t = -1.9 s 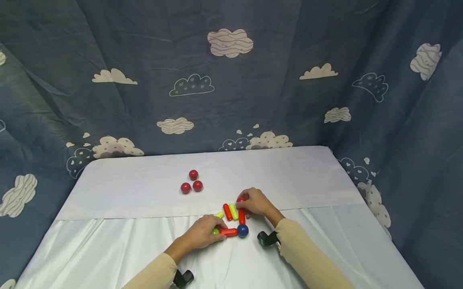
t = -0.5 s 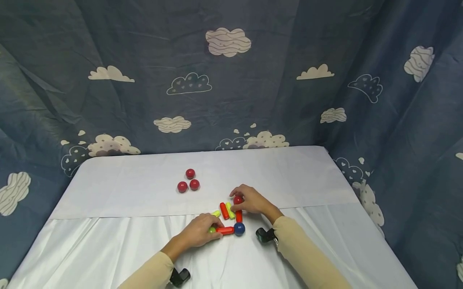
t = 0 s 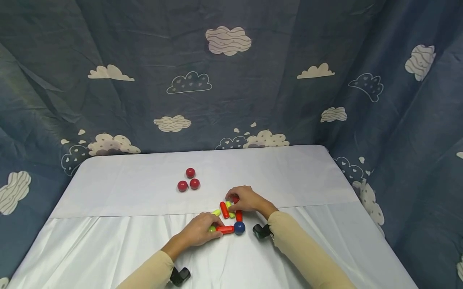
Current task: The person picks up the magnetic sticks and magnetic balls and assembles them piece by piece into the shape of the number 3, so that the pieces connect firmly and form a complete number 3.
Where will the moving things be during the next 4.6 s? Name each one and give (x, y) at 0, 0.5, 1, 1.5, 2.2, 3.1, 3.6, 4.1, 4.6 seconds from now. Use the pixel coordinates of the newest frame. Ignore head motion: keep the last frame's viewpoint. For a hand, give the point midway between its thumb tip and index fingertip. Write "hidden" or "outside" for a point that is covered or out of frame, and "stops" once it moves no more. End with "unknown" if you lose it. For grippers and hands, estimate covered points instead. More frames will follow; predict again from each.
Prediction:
yellow magnetic stick: (230, 210) (228, 206) (225, 199) (230, 184) (238, 183) (236, 187) stops
right hand: (233, 204) (231, 203) (229, 195) (236, 180) (243, 178) (241, 182) (238, 183) (239, 179) (234, 174)

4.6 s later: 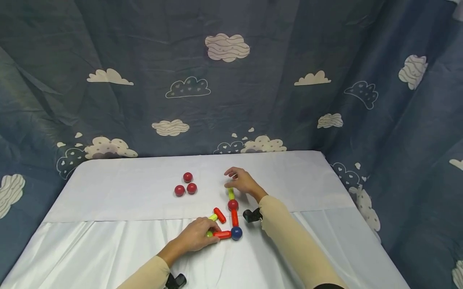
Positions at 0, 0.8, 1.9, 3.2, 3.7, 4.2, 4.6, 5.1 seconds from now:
red magnetic ball: (192, 189) (192, 189) (192, 188) (219, 176) (226, 175) (228, 176) (229, 179) (229, 180)
right hand: (231, 179) (207, 181) (198, 189) (222, 175) (230, 174) (232, 176) (232, 177) (233, 180)

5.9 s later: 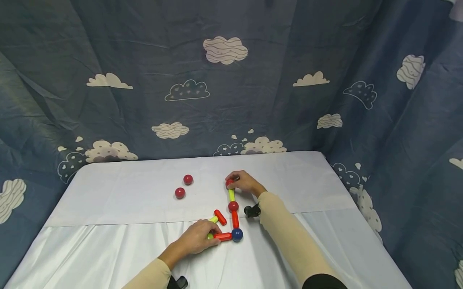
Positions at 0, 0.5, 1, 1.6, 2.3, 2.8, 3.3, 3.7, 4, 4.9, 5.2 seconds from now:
yellow magnetic stick: (213, 219) (213, 219) (213, 219) (213, 219) (213, 219) (213, 219) (213, 219) (210, 221) (208, 221) (207, 201) (210, 194)
left hand: (227, 238) (227, 238) (227, 238) (227, 238) (227, 238) (227, 234) (219, 223) (216, 222) (215, 222) (213, 203) (216, 196)
right hand: (233, 183) (233, 183) (236, 183) (240, 189) stops

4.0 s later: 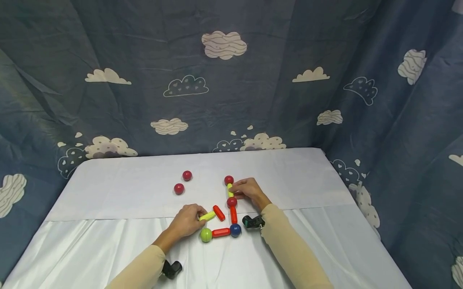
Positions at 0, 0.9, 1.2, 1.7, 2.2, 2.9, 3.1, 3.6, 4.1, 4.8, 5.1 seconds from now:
yellow magnetic stick: (207, 217) (205, 197) (208, 190) (212, 182) (213, 182) stops
left hand: (214, 218) (212, 199) (215, 191) (218, 183) (219, 182) (223, 182) (223, 182) (214, 180) (199, 182) (192, 188) (190, 189)

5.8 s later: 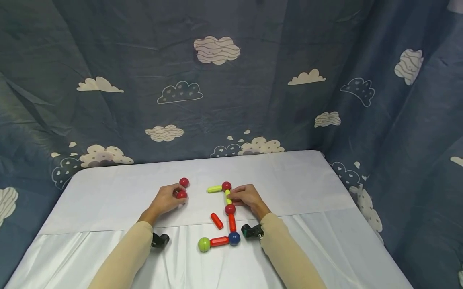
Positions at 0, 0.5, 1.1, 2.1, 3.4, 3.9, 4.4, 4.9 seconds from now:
red magnetic ball: (181, 195) (192, 194) (202, 191) stops
left hand: (193, 195) (205, 193) (213, 191) (214, 192) (214, 191) (213, 192) (222, 207) (225, 218)

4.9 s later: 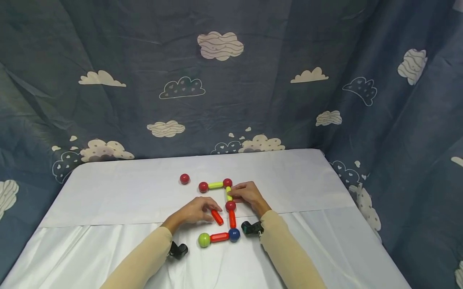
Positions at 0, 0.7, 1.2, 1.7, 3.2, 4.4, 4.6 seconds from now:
red magnetic stick: (217, 217) (216, 216) (213, 214) (214, 209) (218, 207) stops
left hand: (225, 215) (223, 216) (222, 214) (222, 209) (217, 204) (189, 179) (191, 177)

